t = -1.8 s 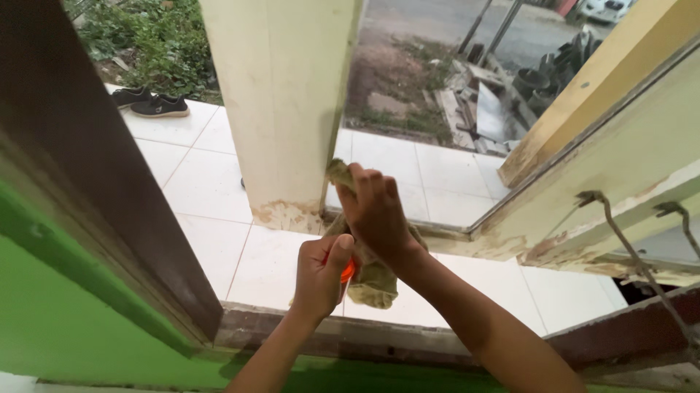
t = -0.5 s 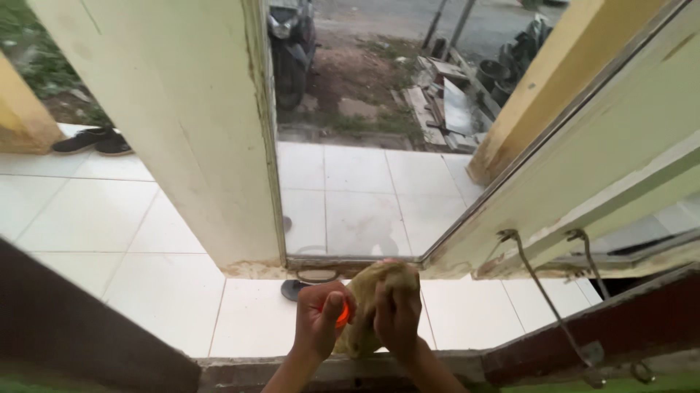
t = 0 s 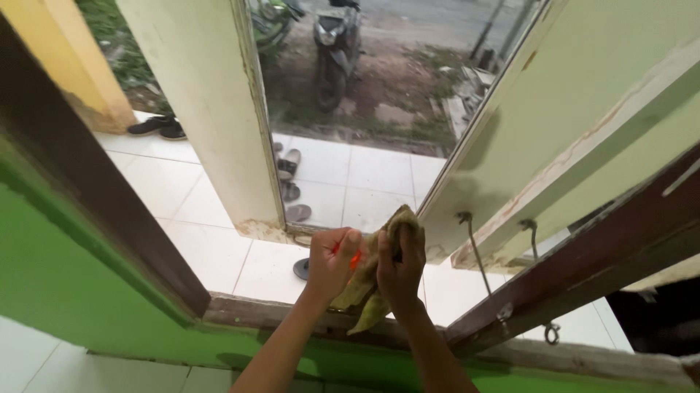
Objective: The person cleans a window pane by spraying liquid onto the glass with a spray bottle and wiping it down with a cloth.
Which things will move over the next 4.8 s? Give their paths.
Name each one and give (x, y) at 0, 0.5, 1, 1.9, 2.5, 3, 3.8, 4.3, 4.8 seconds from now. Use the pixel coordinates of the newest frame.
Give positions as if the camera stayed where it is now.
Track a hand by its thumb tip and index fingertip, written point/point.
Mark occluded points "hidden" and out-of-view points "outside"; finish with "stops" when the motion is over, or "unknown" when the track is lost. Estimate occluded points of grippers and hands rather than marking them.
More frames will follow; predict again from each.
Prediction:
orange spray bottle: (353, 260) (364, 278) (365, 269) (331, 251) (309, 262) (306, 261) (301, 271) (305, 289) (299, 296)
olive-green cloth: (375, 275) (381, 303) (368, 321) (359, 262) (350, 246) (351, 236) (362, 244) (375, 281) (365, 285)
left hand: (356, 230)/(356, 257) (377, 251)/(382, 265) (363, 239)/(376, 264) (326, 224)/(339, 250) (304, 231)/(319, 255) (302, 231)/(314, 257) (296, 239)/(310, 264) (302, 254)/(316, 280) (296, 259)/(311, 285)
right hand: (384, 234)/(395, 221) (383, 262)/(394, 246) (384, 272)/(395, 249) (387, 204)/(399, 185) (378, 192)/(385, 173) (327, 199)/(322, 177) (308, 209)/(306, 198) (343, 259)/(338, 251) (339, 260)/(334, 258)

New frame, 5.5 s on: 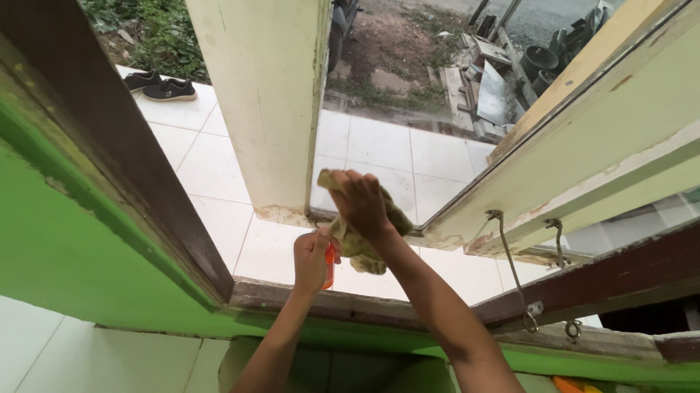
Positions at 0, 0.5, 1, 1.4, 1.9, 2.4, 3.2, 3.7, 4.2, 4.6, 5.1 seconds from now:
orange spray bottle: (329, 263) (326, 268) (337, 277) (360, 283) (374, 287) (391, 265) (437, 194) (402, 228) (366, 236) (372, 239) (374, 240)
olive-green cloth: (366, 224) (371, 243) (363, 270) (388, 275) (400, 276) (417, 265) (434, 259) (428, 242) (429, 218) (410, 243) (410, 240)
left hand: (324, 228)/(338, 251) (322, 232)/(334, 256) (334, 240)/(345, 265) (361, 255)/(365, 267) (372, 261)/(377, 264) (389, 238)/(394, 249) (459, 170)/(454, 200) (403, 196)/(403, 221) (361, 200)/(373, 220) (367, 203)/(379, 225) (371, 209)/(380, 231)
right hand: (329, 188)/(333, 182) (335, 226)/(335, 221) (376, 256)/(374, 245) (402, 267)/(406, 256) (397, 273)/(394, 268) (412, 262)/(411, 259) (460, 212)/(466, 203) (459, 177)/(479, 163) (400, 160)/(399, 146) (452, 186)/(470, 175) (455, 182)/(471, 169)

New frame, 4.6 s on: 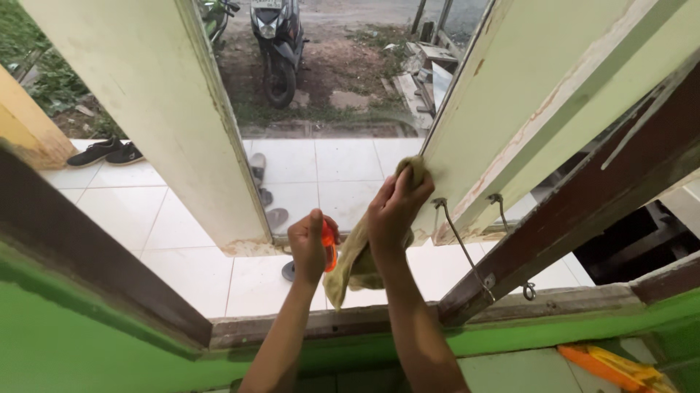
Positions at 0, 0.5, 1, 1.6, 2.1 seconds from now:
orange spray bottle: (328, 243) (332, 244) (326, 251) (318, 254) (311, 256)
olive-green cloth: (366, 240) (366, 237) (371, 220) (364, 227) (359, 198)
left hand: (314, 210)/(334, 230) (320, 215)/(338, 235) (313, 219)/(332, 239) (305, 223)/(325, 243) (293, 226)/(315, 242)
right hand: (393, 178)/(406, 163) (394, 173)/(404, 158) (381, 152)/(398, 130) (401, 159)/(411, 137) (331, 146)/(337, 123)

